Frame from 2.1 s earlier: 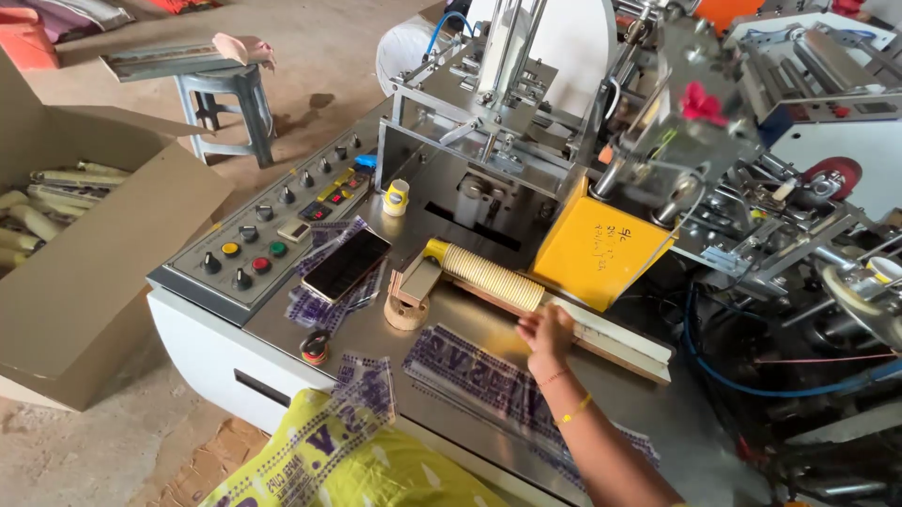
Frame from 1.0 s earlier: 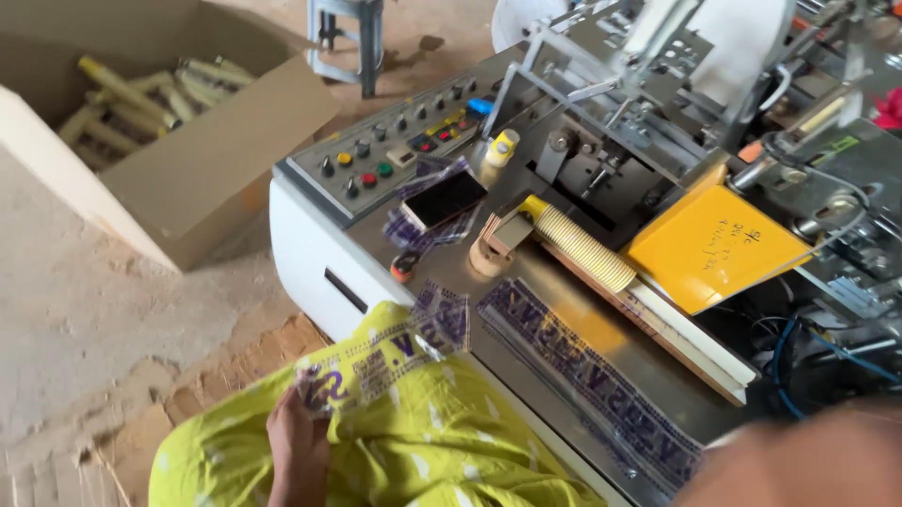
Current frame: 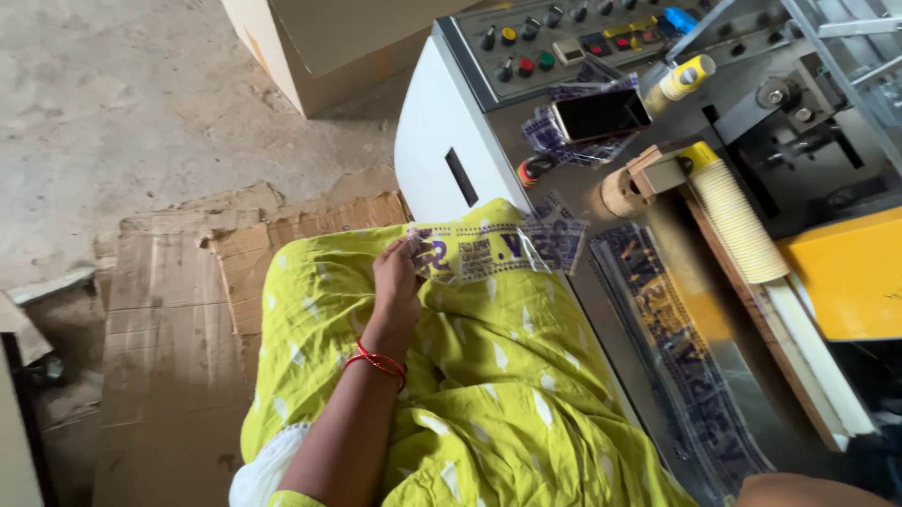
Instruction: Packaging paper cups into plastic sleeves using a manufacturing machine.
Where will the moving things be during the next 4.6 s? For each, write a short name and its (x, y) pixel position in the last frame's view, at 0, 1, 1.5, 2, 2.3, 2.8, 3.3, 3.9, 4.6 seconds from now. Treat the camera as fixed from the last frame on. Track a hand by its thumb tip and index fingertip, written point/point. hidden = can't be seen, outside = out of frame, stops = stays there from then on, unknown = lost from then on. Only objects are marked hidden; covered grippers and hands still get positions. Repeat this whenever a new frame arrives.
clear plastic sleeve with purple print: (496, 251) (502, 252) (498, 251) (483, 246) stops
right hand: (864, 449)/(855, 435) (419, 374)/(411, 381) (456, 295)/(453, 294) (514, 252)/(503, 249) stops

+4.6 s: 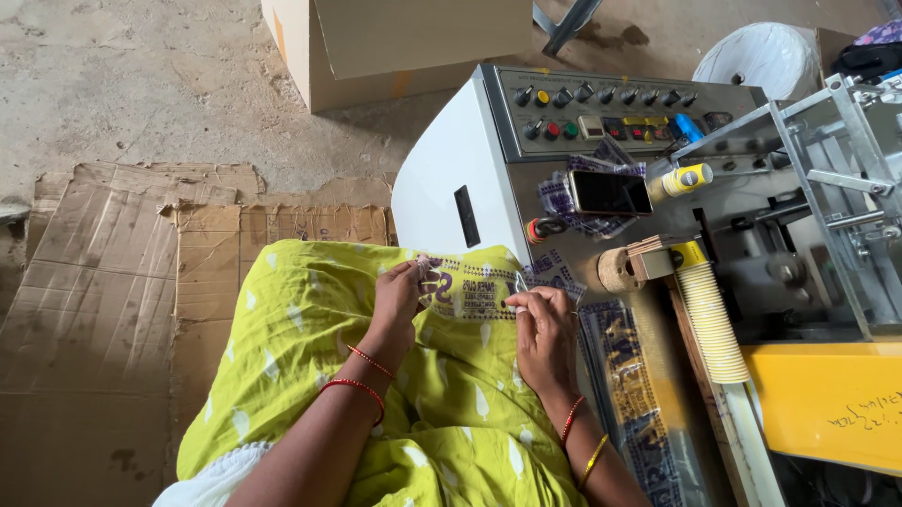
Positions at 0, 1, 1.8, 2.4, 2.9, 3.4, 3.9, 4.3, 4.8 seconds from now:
clear plastic sleeve with purple print: (490, 290) (486, 294) (471, 307) (464, 306) (462, 307) (463, 305) (489, 310) (483, 308) (482, 303)
right hand: (522, 307)/(512, 303) (551, 290)/(548, 274) (519, 338)/(501, 316) (517, 345)/(480, 312) (516, 346)/(476, 314) (515, 343)/(491, 318) (499, 362)/(502, 357) (495, 332)/(487, 318) (488, 327)/(482, 323)

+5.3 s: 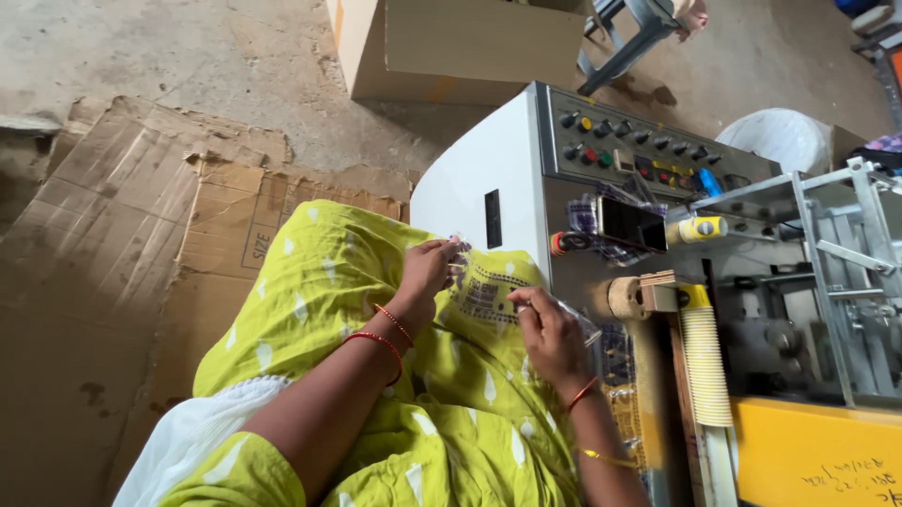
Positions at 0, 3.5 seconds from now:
right hand: (525, 305)/(514, 299) (781, 489)/(772, 494)

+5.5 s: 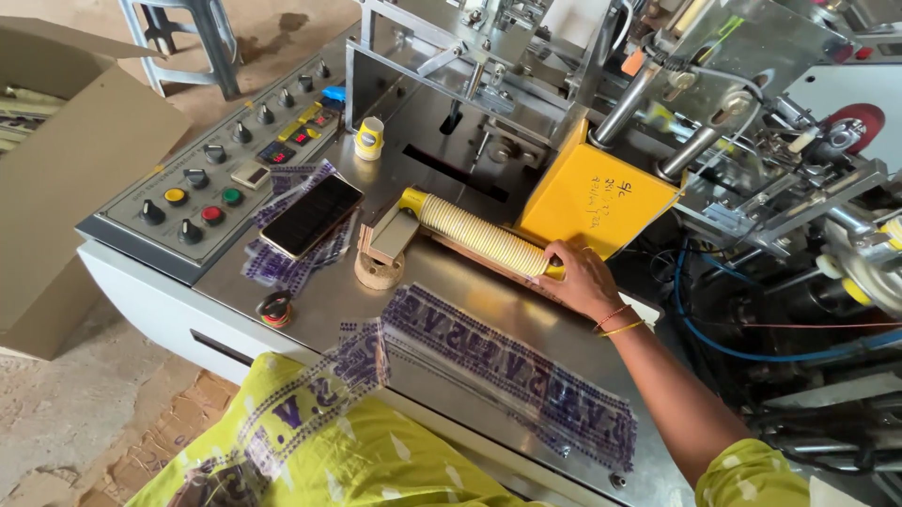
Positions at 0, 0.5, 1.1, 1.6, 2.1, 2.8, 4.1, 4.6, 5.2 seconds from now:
clear plastic sleeve with purple print: hidden hidden hidden (268, 414) (215, 470) outside outside outside outside
long stack of yellow paper cups: (474, 234) (474, 234) (435, 280) (303, 440) outside outside outside outside outside
short stack of yellow paper cups: (564, 269) (564, 268) (578, 291) stops
right hand: (535, 279)/(552, 259) (548, 277)/(555, 258) (495, 251)/(464, 241) (380, 273)/(344, 269) outside outside outside outside outside

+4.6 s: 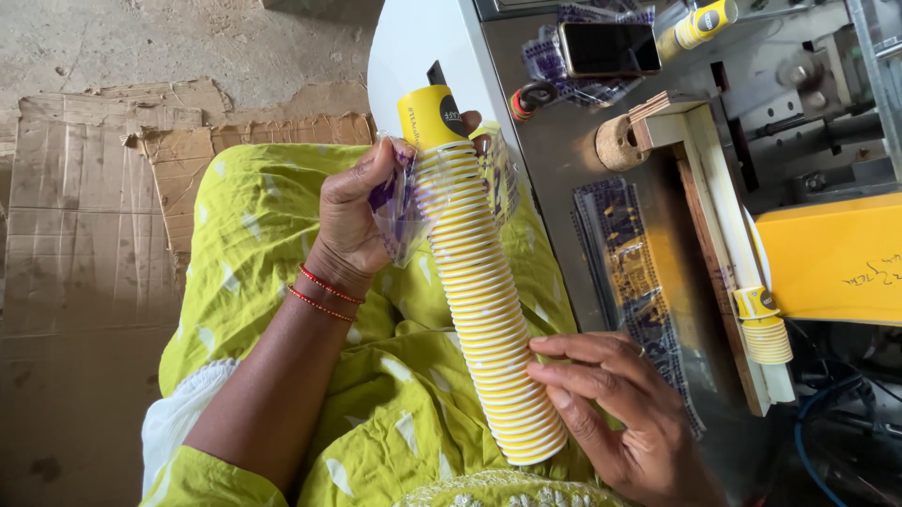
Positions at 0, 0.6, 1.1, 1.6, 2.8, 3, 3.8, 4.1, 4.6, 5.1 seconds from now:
clear plastic sleeve with purple print: (430, 190) (426, 188) (427, 188) (423, 190) (411, 200) (410, 194) (404, 200) (403, 201) (431, 212) (387, 149)
long stack of yellow paper cups: (482, 282) (479, 281) (479, 288) (476, 292) (476, 291) (476, 289) (477, 286) (477, 283) (487, 282) (554, 249)
left hand: (377, 144)/(404, 154) (375, 138)/(414, 145) (378, 145)/(407, 154) (374, 141)/(407, 150) (369, 149)/(394, 156) (369, 149)/(395, 157) (371, 147)/(400, 158) (371, 150)/(397, 161) (412, 153)/(435, 157) (482, 253)/(485, 242)
right hand: (555, 388)/(538, 361) (537, 359)/(521, 330) (536, 359)/(517, 328) (526, 345)/(508, 308) (501, 316)/(487, 267) (501, 306)/(486, 257) (492, 268)/(476, 214) (485, 246)/(469, 191) (454, 222)/(496, 112) (605, 226)/(532, 152)

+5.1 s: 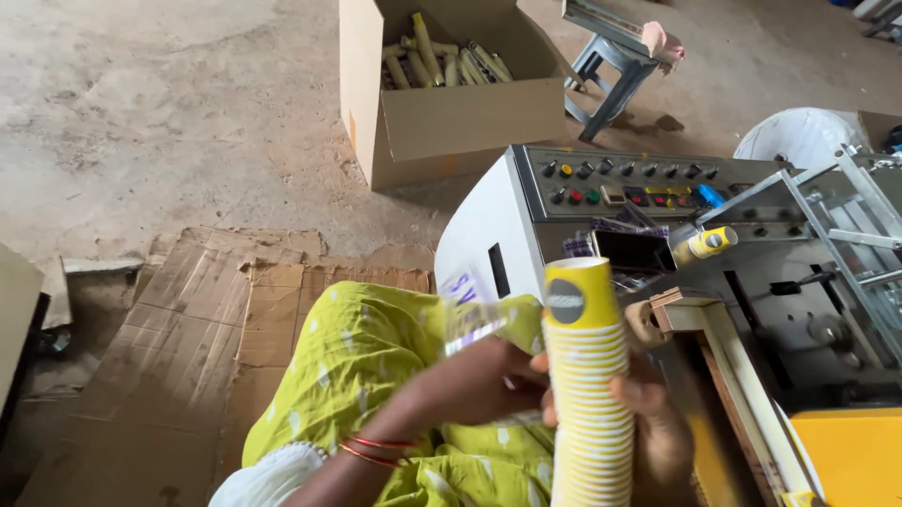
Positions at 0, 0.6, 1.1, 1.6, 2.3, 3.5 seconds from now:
clear plastic sleeve with purple print: (472, 310) (520, 262) (578, 244) (525, 370) (656, 425) (626, 433)
long stack of yellow paper cups: (589, 394) (559, 392) (557, 402) (556, 411) (641, 421) (607, 434)
left hand: (534, 397)/(537, 390) (514, 254)/(520, 242) (564, 448)/(569, 436) (590, 442)/(594, 429) (599, 421)/(626, 372) (617, 455)/(620, 432)
right hand: (624, 380)/(575, 326) (577, 361)/(546, 316) unknown

